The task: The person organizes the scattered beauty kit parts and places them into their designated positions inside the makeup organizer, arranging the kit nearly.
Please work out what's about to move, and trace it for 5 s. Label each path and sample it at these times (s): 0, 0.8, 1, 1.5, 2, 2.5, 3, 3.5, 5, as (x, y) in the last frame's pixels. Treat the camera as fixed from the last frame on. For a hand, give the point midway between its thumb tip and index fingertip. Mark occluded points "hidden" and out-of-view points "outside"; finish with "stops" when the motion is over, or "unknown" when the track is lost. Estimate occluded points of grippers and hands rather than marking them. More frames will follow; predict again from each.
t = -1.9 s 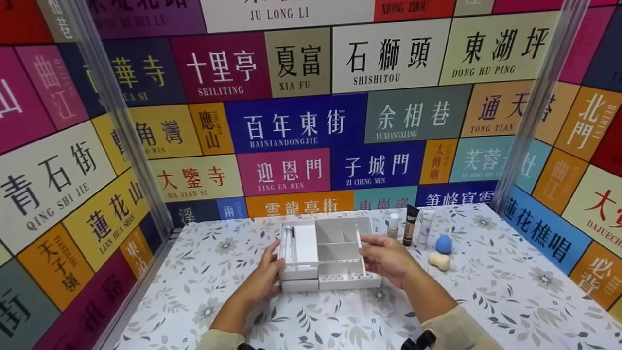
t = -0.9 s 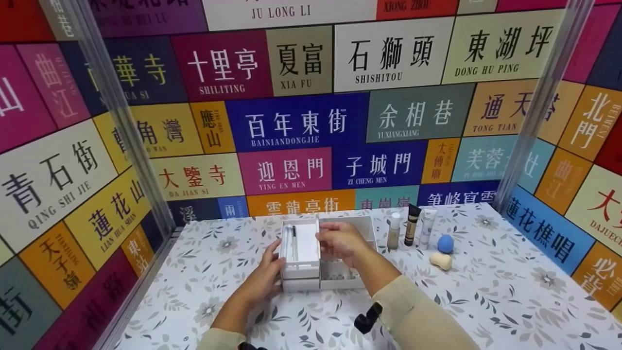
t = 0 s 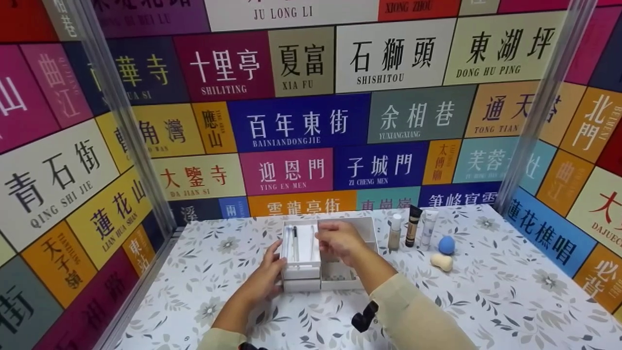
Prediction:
beige makeup sponge: (442, 262) (442, 262) (442, 262) (442, 262) (442, 262) (442, 262) (441, 262) (440, 261) (381, 254)
right hand: (322, 226) (355, 226) (369, 226) (404, 228) (431, 232) (446, 238) (455, 249) (452, 253) (393, 246)

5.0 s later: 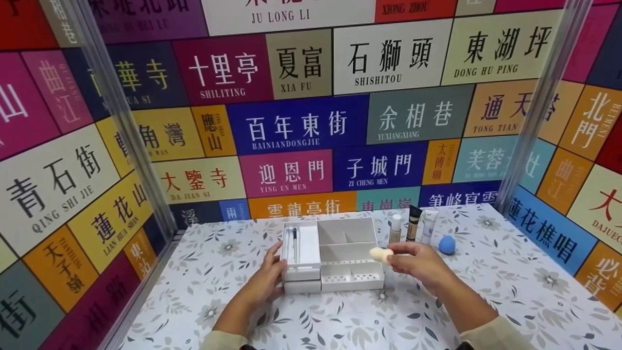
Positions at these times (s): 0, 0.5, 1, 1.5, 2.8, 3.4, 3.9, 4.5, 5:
beige makeup sponge: (381, 255) (350, 256) (336, 257) (337, 268) (334, 276) stops
right hand: (393, 247) (362, 247) (348, 250) (348, 261) (368, 245) (406, 244) (430, 240) (455, 238) (460, 239)

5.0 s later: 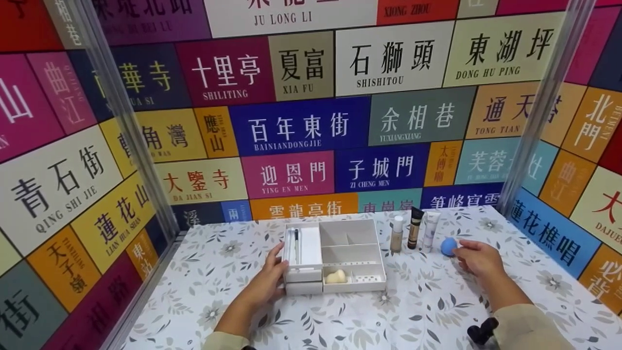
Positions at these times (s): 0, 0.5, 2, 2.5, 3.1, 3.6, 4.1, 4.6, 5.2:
blue makeup sponge: (449, 247) (449, 246) (403, 246) (383, 251) (377, 264) (367, 276) stops
right hand: (463, 241) (459, 242) (413, 240) (393, 245) (385, 257) (387, 257) (398, 248) (424, 234) (439, 221)

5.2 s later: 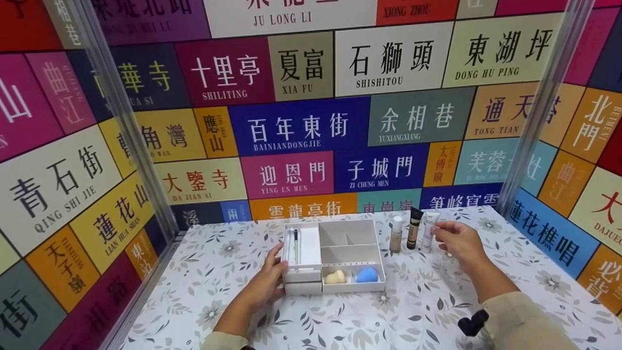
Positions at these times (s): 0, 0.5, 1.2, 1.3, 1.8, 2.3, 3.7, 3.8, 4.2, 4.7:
white cosmetic tube: (429, 230) (429, 230) (430, 233) (430, 232) (421, 229) (397, 220) (330, 235) (326, 235) stops
right hand: (438, 221) (442, 213) (442, 213) (441, 213) (430, 212) (406, 203) (335, 219) (333, 222) (333, 221) (351, 215)

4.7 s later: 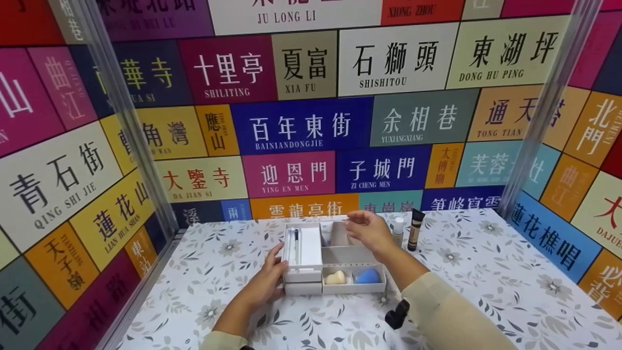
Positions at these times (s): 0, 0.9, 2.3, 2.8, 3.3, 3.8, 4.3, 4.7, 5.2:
black and tan cosmetic tube: (415, 230) (415, 230) (414, 230) (417, 231) (415, 234) (404, 229) (382, 224) (359, 221) (348, 221)
right hand: (352, 215) (410, 221) (422, 216) (426, 215) (422, 218) (412, 211) (392, 206) (370, 204) (356, 207)

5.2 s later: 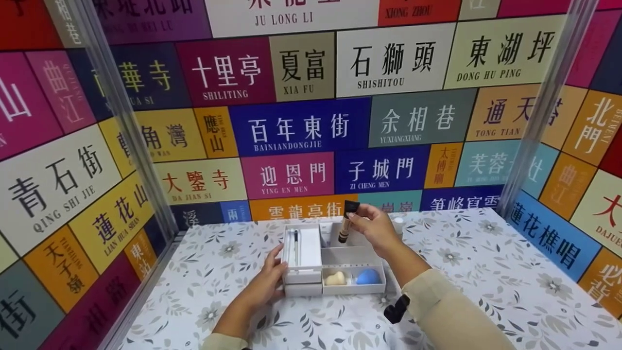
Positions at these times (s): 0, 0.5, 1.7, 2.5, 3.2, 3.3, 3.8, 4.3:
black and tan cosmetic tube: (347, 222) (343, 231) (339, 235) stops
right hand: (355, 208) (350, 220) (370, 221) (403, 223) (410, 223) (409, 222) (404, 223) (402, 223)

